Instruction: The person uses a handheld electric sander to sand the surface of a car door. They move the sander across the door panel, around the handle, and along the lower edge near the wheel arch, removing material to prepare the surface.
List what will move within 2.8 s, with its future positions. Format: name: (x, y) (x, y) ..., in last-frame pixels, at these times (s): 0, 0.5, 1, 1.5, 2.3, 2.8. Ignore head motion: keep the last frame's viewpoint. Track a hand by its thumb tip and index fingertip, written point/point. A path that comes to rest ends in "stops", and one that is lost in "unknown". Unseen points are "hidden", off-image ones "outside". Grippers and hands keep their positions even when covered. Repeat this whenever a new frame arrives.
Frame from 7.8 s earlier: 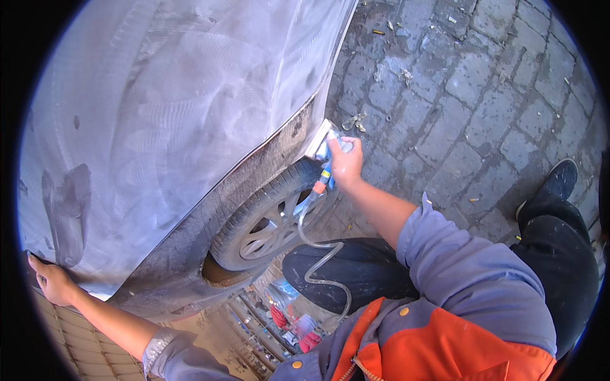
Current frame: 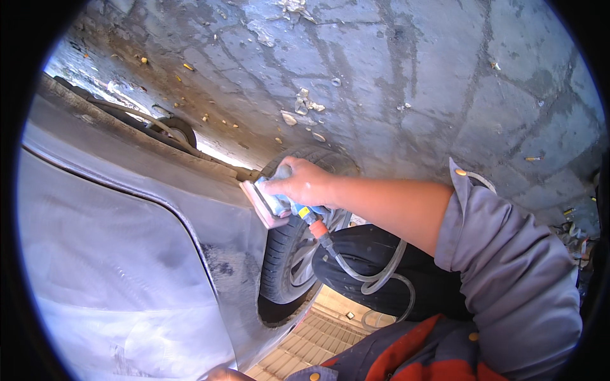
blue handheld sander with air hose: (273, 197) (181, 152) (293, 201) (288, 184) (272, 219) (265, 253)
right hand: (259, 188)/(275, 180) (167, 143)/(192, 119) (279, 193)/(294, 189) (281, 187)/(299, 168) (270, 230)/(283, 201) (267, 262)/(266, 241)

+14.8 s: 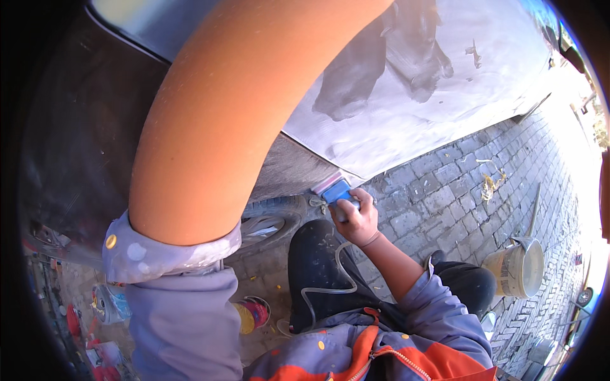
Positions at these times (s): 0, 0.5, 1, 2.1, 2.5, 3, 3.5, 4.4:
blue handheld sander with air hose: (336, 192) (322, 191) (322, 191) (307, 171) (283, 156) (264, 156) (283, 173) (251, 206)
left hand: outside outside outside (324, 226)/(322, 228) (298, 210)/(309, 172) (272, 209)/(290, 168) (292, 219)/(296, 188) (263, 247)/(266, 220)
right hand: (334, 209)/(340, 202) (329, 214)/(321, 204) (328, 217)/(318, 205) (310, 198)/(308, 183) (291, 195)/(280, 175) (274, 198)/(263, 175) (283, 212)/(279, 190) (251, 235)/(254, 221)

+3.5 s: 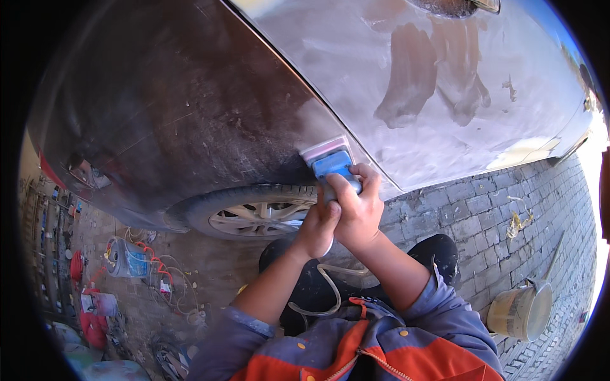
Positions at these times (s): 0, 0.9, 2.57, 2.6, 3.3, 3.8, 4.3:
blue handheld sander with air hose: (332, 166) (296, 190) (255, 194) (262, 192) (282, 189) (284, 191) (307, 194)
left hand: (332, 207)/(338, 183) (300, 228)/(305, 207) (258, 232)/(273, 211) (263, 232)/(276, 212) (274, 229)/(285, 212) (271, 231)/(282, 210) (306, 229)/(304, 219)
right hand: (324, 199)/(326, 178) (289, 217)/(296, 203) (249, 227)/(253, 207) (253, 224)/(261, 205) (266, 216)/(274, 202) (262, 218)/(272, 205) (288, 212)/(310, 204)

